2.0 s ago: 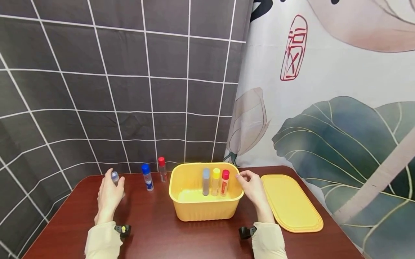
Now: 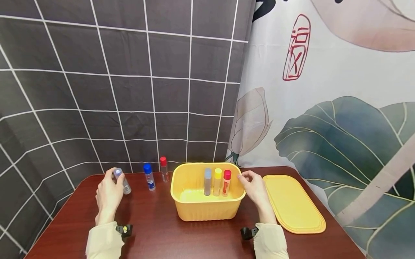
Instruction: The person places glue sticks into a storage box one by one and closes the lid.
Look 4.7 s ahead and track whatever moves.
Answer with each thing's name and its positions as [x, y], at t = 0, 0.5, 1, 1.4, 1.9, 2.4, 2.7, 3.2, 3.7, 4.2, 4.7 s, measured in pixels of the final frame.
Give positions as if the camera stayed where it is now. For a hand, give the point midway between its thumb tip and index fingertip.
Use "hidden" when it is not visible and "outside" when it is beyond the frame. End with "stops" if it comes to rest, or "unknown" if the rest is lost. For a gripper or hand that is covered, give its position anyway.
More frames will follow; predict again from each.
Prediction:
lavender-capped glue stick: [123, 181] [126, 175] [139, 165] [152, 160] [179, 162] [190, 167] [192, 171] [195, 177] [197, 183] stops
left hand: [119, 173] [123, 165] [136, 155] [152, 150] [183, 153] [197, 159] [199, 164] [200, 171] [201, 175] [203, 174] [203, 169]

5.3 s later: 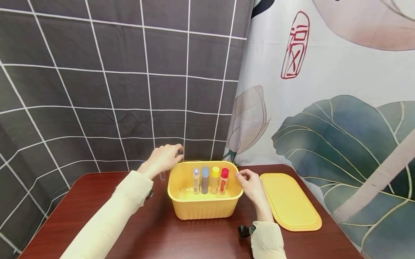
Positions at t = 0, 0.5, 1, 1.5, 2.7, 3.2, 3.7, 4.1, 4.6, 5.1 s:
blue-capped glue stick: [146, 174] [146, 174] [146, 174] [146, 174] [147, 176] [148, 168] [151, 159] [156, 153] [166, 156] [174, 160]
left hand: [185, 154] [162, 152] [150, 159] [149, 160] [146, 168] [146, 160] [148, 149] [154, 144] [165, 146] [174, 152]

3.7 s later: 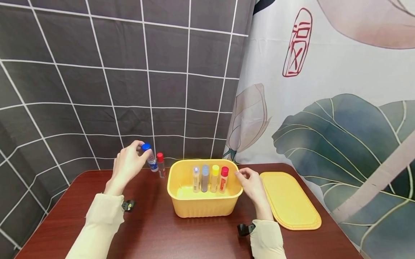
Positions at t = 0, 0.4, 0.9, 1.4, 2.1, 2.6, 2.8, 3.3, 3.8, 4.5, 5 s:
blue-capped glue stick: [150, 158] [156, 152] [166, 154] [174, 159] [181, 170] [184, 175] [186, 177] [187, 180] stops
left hand: [148, 147] [154, 142] [165, 144] [174, 150] [184, 161] [189, 170] [189, 172] [191, 175] [191, 175] [191, 168] [176, 149]

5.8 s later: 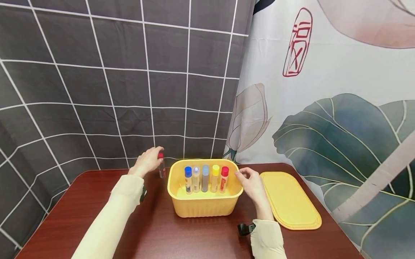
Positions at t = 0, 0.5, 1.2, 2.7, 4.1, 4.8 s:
red-capped clear glue stick: [161, 165] [161, 165] [161, 163] [172, 149] [179, 173] [180, 180]
left hand: [164, 155] [163, 158] [163, 156] [174, 142] [184, 167] [184, 173]

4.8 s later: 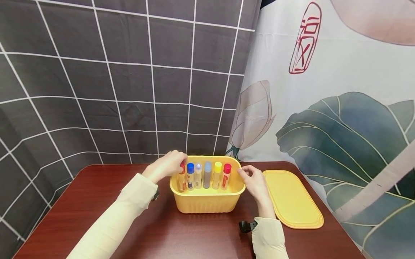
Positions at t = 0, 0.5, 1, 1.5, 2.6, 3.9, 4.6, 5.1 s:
left hand: [187, 170] [188, 171] [189, 170] [189, 165] [176, 169] stops
right hand: [242, 170] [242, 171] [242, 170] [242, 170] [241, 171] [267, 177] [309, 203] [320, 210]

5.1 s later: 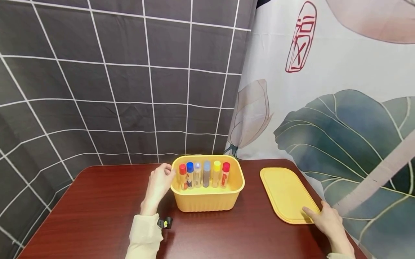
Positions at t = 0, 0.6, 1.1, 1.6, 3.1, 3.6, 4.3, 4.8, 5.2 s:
yellow plastic box lid: [289, 196] [288, 195] [289, 194] [289, 188] [263, 144] [252, 143] [219, 149] [203, 158] [203, 159]
left hand: [175, 170] [175, 170] [175, 170] [175, 170] [176, 171] [176, 170] [171, 158] [162, 155] [168, 159]
right hand: [317, 206] [311, 214] [313, 213] [311, 200] [295, 164] [284, 163] [256, 164] [240, 168] [239, 168]

